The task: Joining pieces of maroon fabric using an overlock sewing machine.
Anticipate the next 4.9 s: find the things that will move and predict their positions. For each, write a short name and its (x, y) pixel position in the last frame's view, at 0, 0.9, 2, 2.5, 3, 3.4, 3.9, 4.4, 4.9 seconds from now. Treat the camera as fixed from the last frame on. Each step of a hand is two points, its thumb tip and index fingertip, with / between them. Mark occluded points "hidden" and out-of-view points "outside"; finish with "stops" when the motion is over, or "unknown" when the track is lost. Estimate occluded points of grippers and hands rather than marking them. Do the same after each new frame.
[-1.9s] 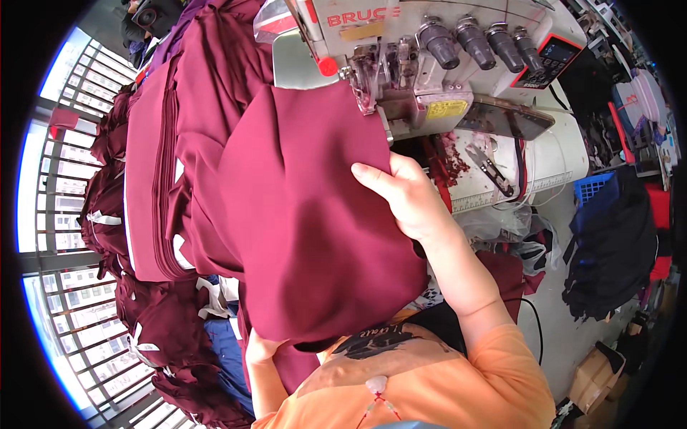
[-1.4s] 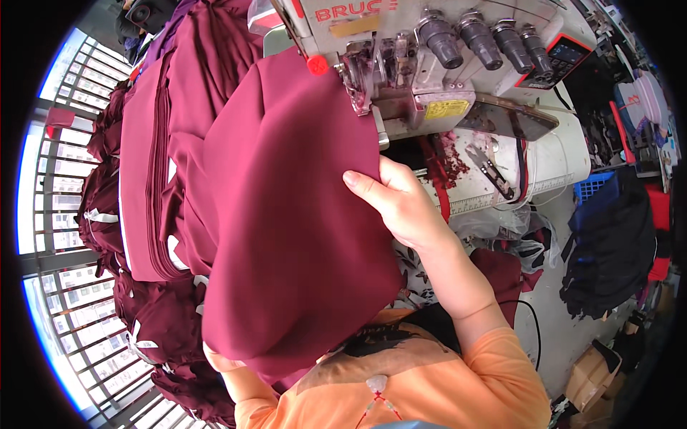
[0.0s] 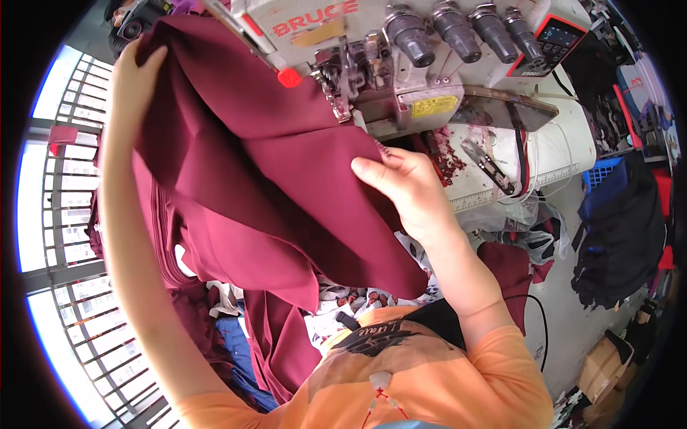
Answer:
maroon fabric garment piece: (274, 166) (284, 171) (287, 173) (271, 179) (263, 173) (256, 142) (244, 161) (229, 157) (271, 257)
left hand: (155, 47)/(148, 35) (347, 159)/(349, 120) (183, 219)/(186, 210) (184, 200)/(186, 194) (160, 106)/(163, 104) (326, 213)/(353, 160) (318, 162)/(345, 140) (290, 118)/(307, 95) (280, 230)/(292, 216)
right hand: (357, 166)/(345, 160) (360, 172)/(355, 167) (330, 186)/(319, 169) (344, 186)/(329, 165) (332, 192)/(322, 172) (348, 176)/(332, 169) (363, 152)/(371, 169) (356, 192)/(345, 205) (350, 317)/(344, 305)

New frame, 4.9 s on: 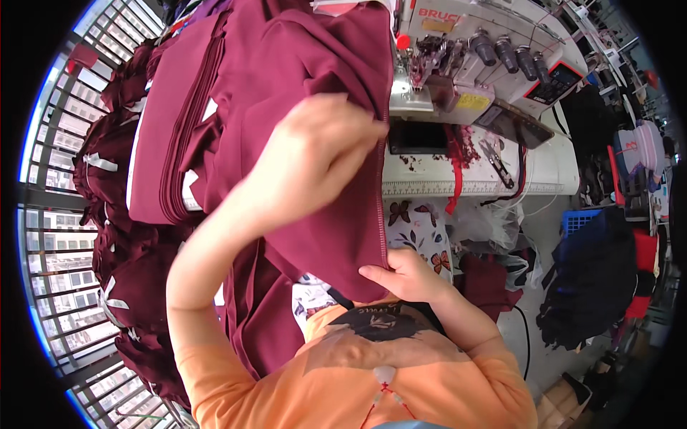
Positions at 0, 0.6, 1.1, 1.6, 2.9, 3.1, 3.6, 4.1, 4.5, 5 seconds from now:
maroon fabric garment piece: (317, 182) (354, 196) (355, 210) (364, 220) (295, 200) (294, 193) (296, 211) (310, 284) (318, 273) (319, 228)
left hand: (358, 141)/(377, 129) (363, 146)/(356, 146) (353, 173)/(354, 171) (369, 239)/(376, 228) (244, 175)/(228, 155) (274, 133)/(266, 117) (217, 85)/(210, 73) (252, 79)/(252, 60) (315, 40)/(285, 36) (297, 57)/(295, 44)
right hand: (365, 271)/(358, 260) (501, 237)/(495, 230) (506, 226)/(500, 218) (540, 231)/(535, 219) (340, 146)/(334, 106) (390, 170)/(386, 143) (445, 181)/(450, 178) outside (376, 70)/(329, 41) (357, 94)/(350, 73)

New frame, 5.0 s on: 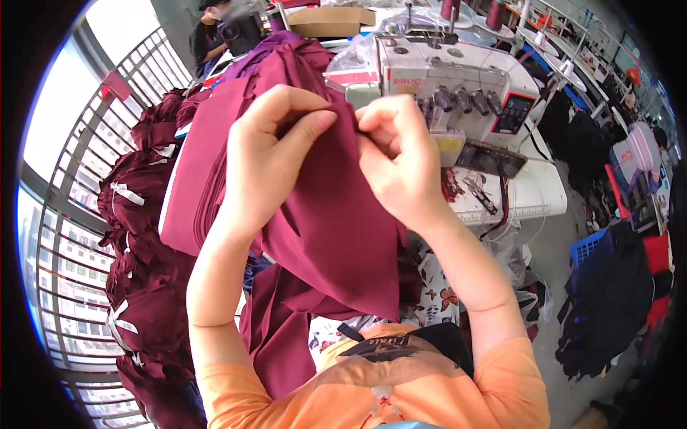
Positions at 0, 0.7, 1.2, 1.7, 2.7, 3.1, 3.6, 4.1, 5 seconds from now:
maroon fabric garment piece: (333, 214) (354, 224) (362, 220) (362, 218) (355, 207) (358, 193) (355, 177) (354, 183) (346, 183)
left hand: (323, 117)/(322, 110) (385, 145)/(381, 140) (388, 151)/(385, 145) (389, 169)/(401, 150) (271, 202)/(274, 202) (272, 188)/(276, 186) (278, 164)/(282, 166) (278, 232)/(270, 219) (236, 200)/(235, 189)
right hand: (354, 138)/(349, 126) (376, 255)/(377, 245) (389, 240)/(386, 237) (389, 233)/(386, 244) (384, 240)/(376, 240) (387, 217)/(380, 218) (392, 198)/(390, 194) (399, 219)/(389, 207) (387, 208)/(385, 208)

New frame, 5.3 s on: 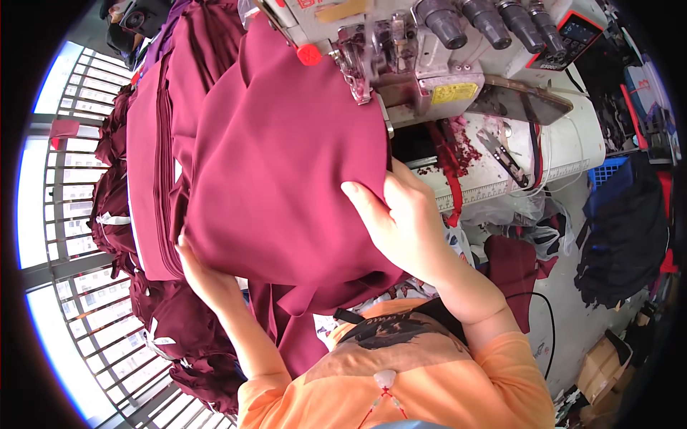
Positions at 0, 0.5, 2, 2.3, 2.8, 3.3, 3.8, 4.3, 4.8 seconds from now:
maroon fabric garment piece: (284, 172) (281, 182) (309, 250) (316, 249) (299, 206) (290, 204) (286, 185) (284, 163) (283, 161)
left hand: (188, 242)/(185, 224) (170, 239)/(176, 225) (140, 237)/(150, 207) (113, 211)/(126, 195) (277, 253)/(296, 237) (239, 272)/(249, 245) (241, 287)/(236, 244) (202, 219)/(210, 199) (169, 181)/(186, 161)
right hand: (352, 190)/(357, 170) (348, 257)/(348, 250) (405, 294)/(383, 246) (382, 251)/(366, 208) (364, 318)/(346, 302) (361, 230)/(347, 206) (363, 251)/(347, 247) (354, 196)/(353, 183) (360, 217)/(349, 209)

